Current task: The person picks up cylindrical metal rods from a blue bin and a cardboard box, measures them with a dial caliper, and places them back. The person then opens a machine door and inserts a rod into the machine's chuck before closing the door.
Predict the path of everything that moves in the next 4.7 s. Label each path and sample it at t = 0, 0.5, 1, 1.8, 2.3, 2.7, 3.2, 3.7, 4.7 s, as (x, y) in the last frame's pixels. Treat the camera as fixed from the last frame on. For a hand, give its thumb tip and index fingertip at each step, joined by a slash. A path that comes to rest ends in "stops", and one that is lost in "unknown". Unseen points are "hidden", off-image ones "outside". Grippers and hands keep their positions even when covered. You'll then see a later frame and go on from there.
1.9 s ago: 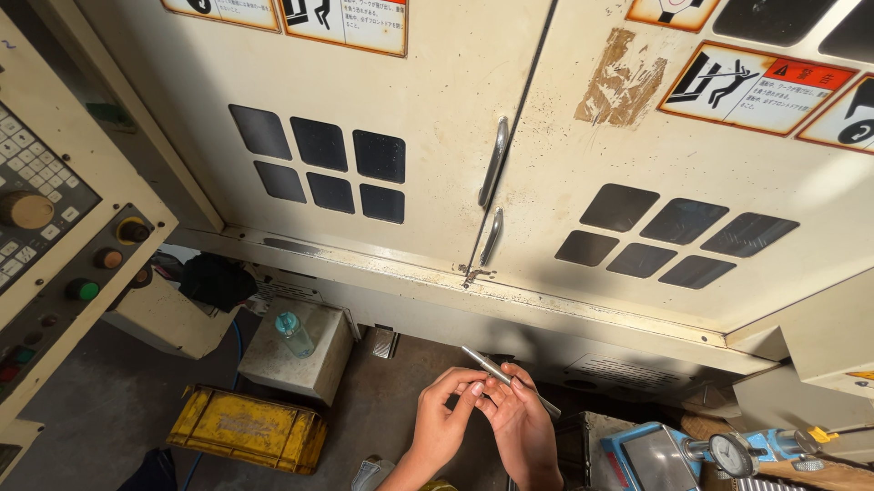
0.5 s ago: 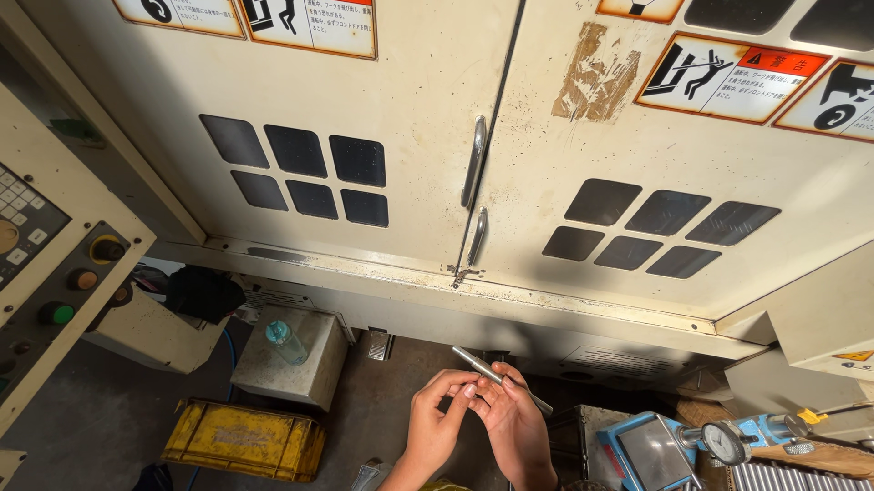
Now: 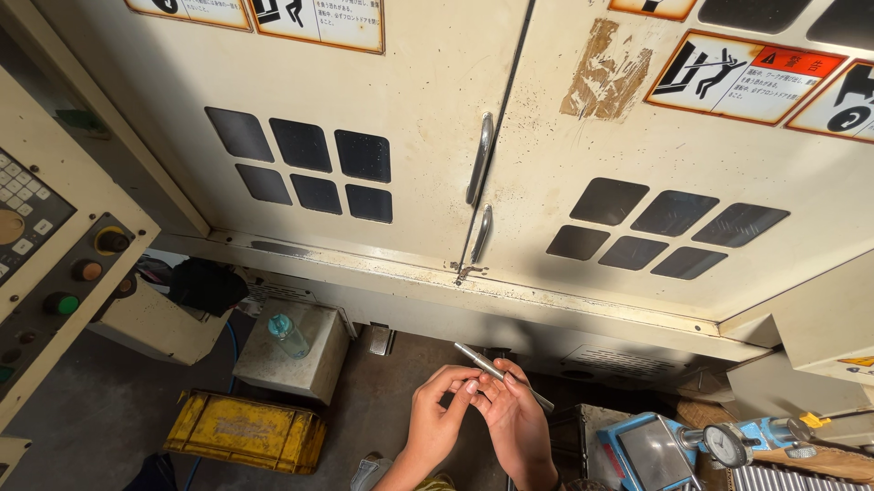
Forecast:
steel rod: (504, 376) (493, 368) (490, 368) (423, 359) (392, 354) (413, 335) (506, 330) (505, 326) (487, 329)
left hand: (473, 383)/(479, 373) (465, 379)/(468, 366) (463, 378)/(465, 368) (398, 378)/(399, 367) (367, 378)/(362, 375) (385, 356)/(383, 356) (464, 322)/(472, 315) (477, 321)/(477, 318) (461, 325)/(465, 318)
right hand: (510, 376)/(497, 364) (499, 369)/(485, 357) (495, 367)/(482, 355) (432, 356)/(414, 349) (403, 350)/(386, 345) (427, 333)/(411, 327) (515, 334)/(503, 317) (521, 333)/(506, 316) (502, 334)/(488, 319)

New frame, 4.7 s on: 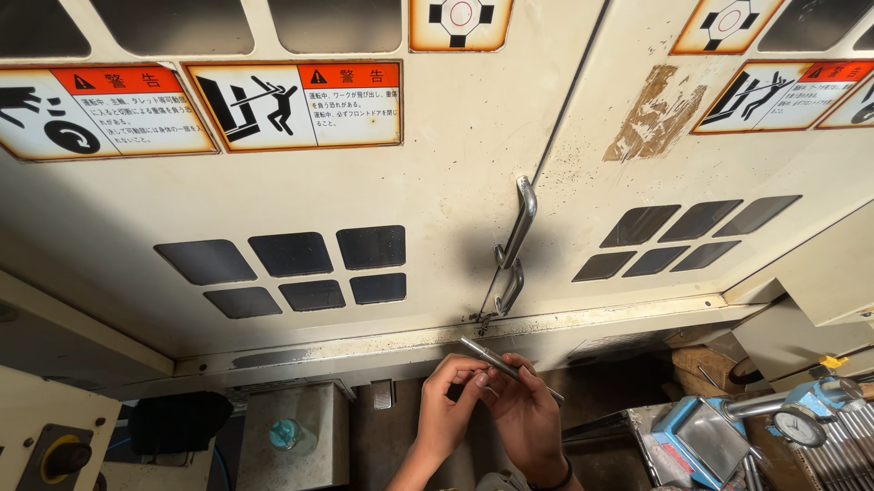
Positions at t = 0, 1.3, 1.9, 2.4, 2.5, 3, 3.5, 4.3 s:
cream sliding machine door with long handle: (294, 188) (294, 188) (299, 190) (293, 189) (287, 191) (271, 202) (194, 210) (92, 226)
steel rod: (511, 370) (542, 365) (558, 321) (545, 314) (542, 310) (527, 301) (489, 290) (425, 280)
left hand: (485, 376)/(486, 367) (491, 315)/(490, 312) (531, 237)/(526, 249) (524, 228)/(514, 257) (514, 231)/(507, 258) (490, 239)/(489, 266) (406, 243)/(411, 267) (259, 271)/(277, 292)
right hand: (527, 370)/(508, 358) (559, 367)/(540, 353) (569, 324)/(553, 306) (550, 312)/(531, 298) (548, 310)/(530, 297) (531, 299)/(513, 290) (492, 289)/(473, 287) (431, 277)/(410, 274)

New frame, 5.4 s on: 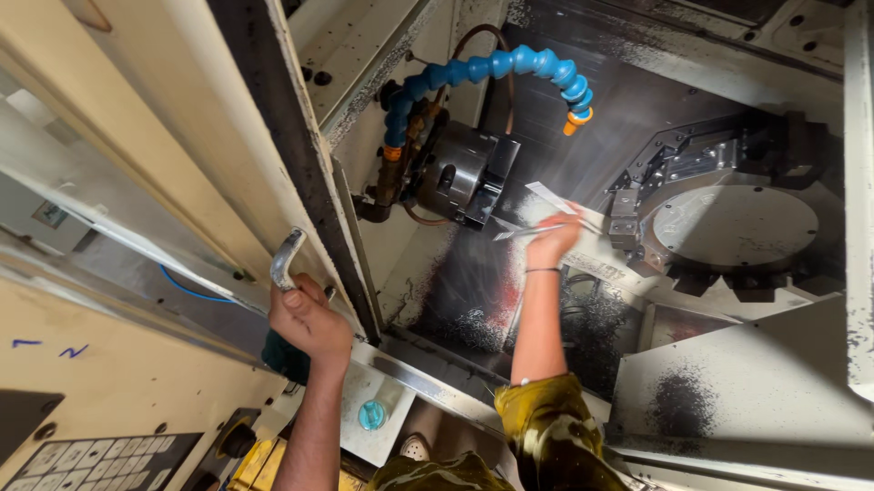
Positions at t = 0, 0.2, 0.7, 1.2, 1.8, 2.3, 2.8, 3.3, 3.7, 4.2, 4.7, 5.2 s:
cream sliding machine door with long handle: (157, 143) (156, 141) (161, 141) (159, 142) (188, 151) (273, 235) hidden hidden hidden hidden hidden hidden
steel rod: (563, 206) (526, 204) (503, 194) (506, 192) (507, 193) (521, 196) hidden hidden hidden hidden hidden hidden
steel rod: (526, 232) (509, 239) (491, 245) (492, 252) (490, 259) (631, 439) outside outside outside outside stops
left hand: (287, 295)/(313, 298) (290, 294)/(314, 291) (289, 294)/(315, 292) (288, 297)/(314, 302) (313, 311)/(336, 308) (306, 308)/(304, 310) outside outside outside outside outside (689, 479)/(659, 438)
right hand: (588, 203)/(574, 192) (552, 197)/(537, 190) (520, 185)/(517, 192) (518, 208)/(535, 188) (516, 216)/(534, 191) (539, 238)/(540, 220) outside outside outside outside outside outside

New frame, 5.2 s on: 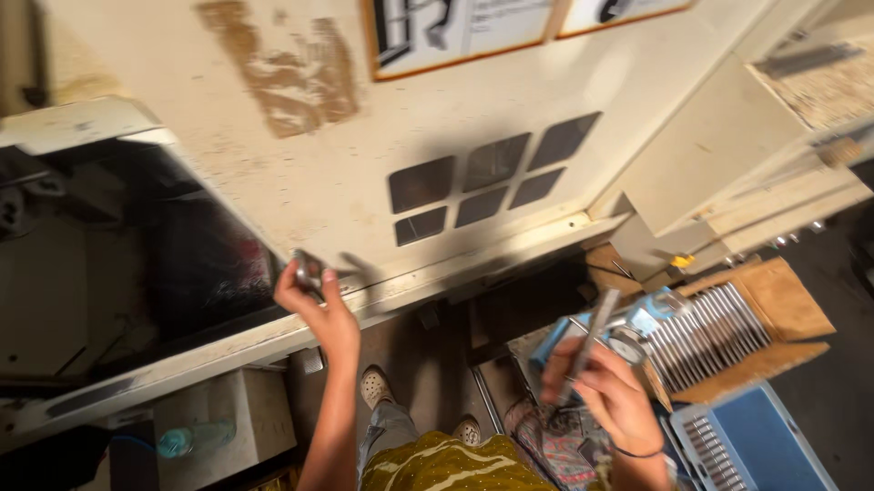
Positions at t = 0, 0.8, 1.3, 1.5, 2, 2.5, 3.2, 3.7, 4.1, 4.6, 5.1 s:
cream sliding machine door with tape residue: (485, 98) (661, 80) (714, 44) (735, 16) (596, 22) stops
steel rod: (587, 348) (507, 291) (544, 187) (496, 144) (450, 75) (431, 94) (462, 96) (465, 87) stops
steel rod: hidden (451, 72) (451, 72) (451, 72) (463, 70) (466, 107) (500, 119) (484, 118) (475, 119) stops
left hand: (329, 271)/(292, 263) (482, 232)/(480, 231) (616, 177)/(605, 181) (611, 197)/(605, 172) (430, 244)/(442, 243) (457, 250)/(471, 252) (448, 250)/(464, 254) (447, 246)/(466, 253) (440, 247)/(458, 252) (436, 239)/(453, 244) (443, 244)/(453, 238)
right hand: (583, 385)/(566, 359) (498, 303)/(501, 290) (520, 200)/(527, 196) (495, 149)/(494, 134) (448, 87)/(434, 71) (429, 113)/(425, 94) (469, 98)/(467, 84) (444, 89)/(456, 88) (449, 90)/(446, 83) stops

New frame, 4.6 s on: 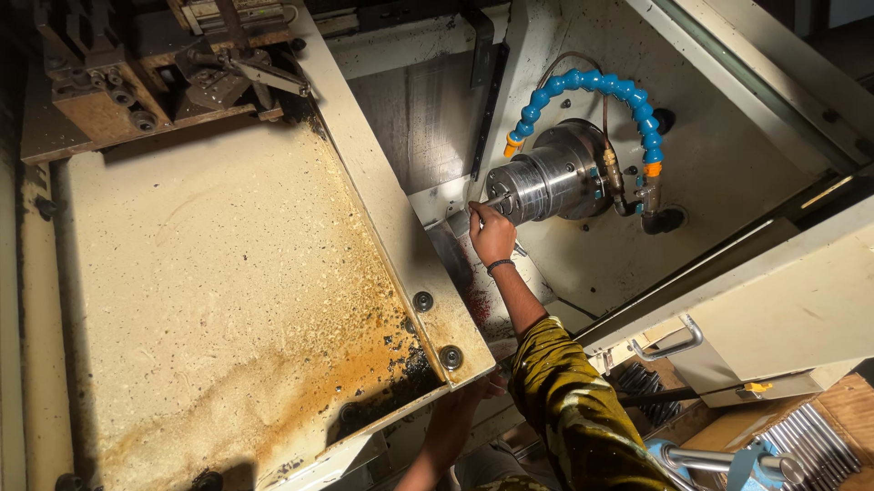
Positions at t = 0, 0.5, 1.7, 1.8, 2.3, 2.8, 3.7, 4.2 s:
cream sliding machine door with tape residue: (758, 273) (758, 273) (758, 273) (758, 273) (871, 230) (664, 297) (436, 395) (560, 342)
steel rod: (507, 239) (506, 238) (502, 243) (499, 242) (676, 330) (579, 348) (410, 437) (399, 442)
left hand: (478, 377)/(495, 377) (485, 381)/(495, 371) (457, 385)/(470, 379) (457, 377)/(471, 373) (565, 359)/(566, 341) (339, 447)/(324, 429) outside (227, 486)/(224, 463)
right hand: (470, 203)/(467, 197) (470, 206)/(467, 201) (468, 205)/(465, 199) (465, 201)/(464, 194) (669, 299)/(674, 298) (581, 323)/(570, 332) (416, 393)/(416, 399) (402, 401)/(394, 403)

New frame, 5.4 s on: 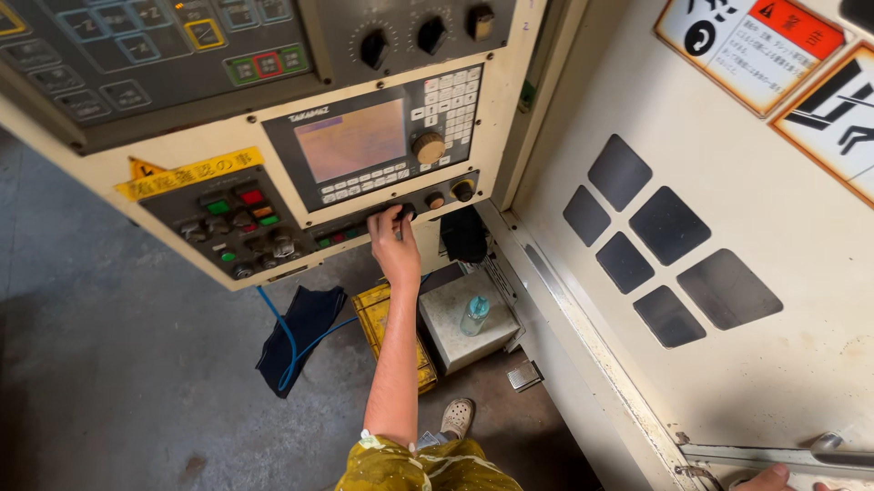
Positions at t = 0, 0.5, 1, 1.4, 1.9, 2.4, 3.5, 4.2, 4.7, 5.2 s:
cream sliding machine door with tape residue: (806, 477) outside outside stops
left hand: (407, 211)/(399, 202) (755, 429)/(775, 402) outside/(725, 417) outside outside outside outside outside outside outside
right hand: (769, 432)/(806, 449) outside outside outside outside outside outside outside outside outside

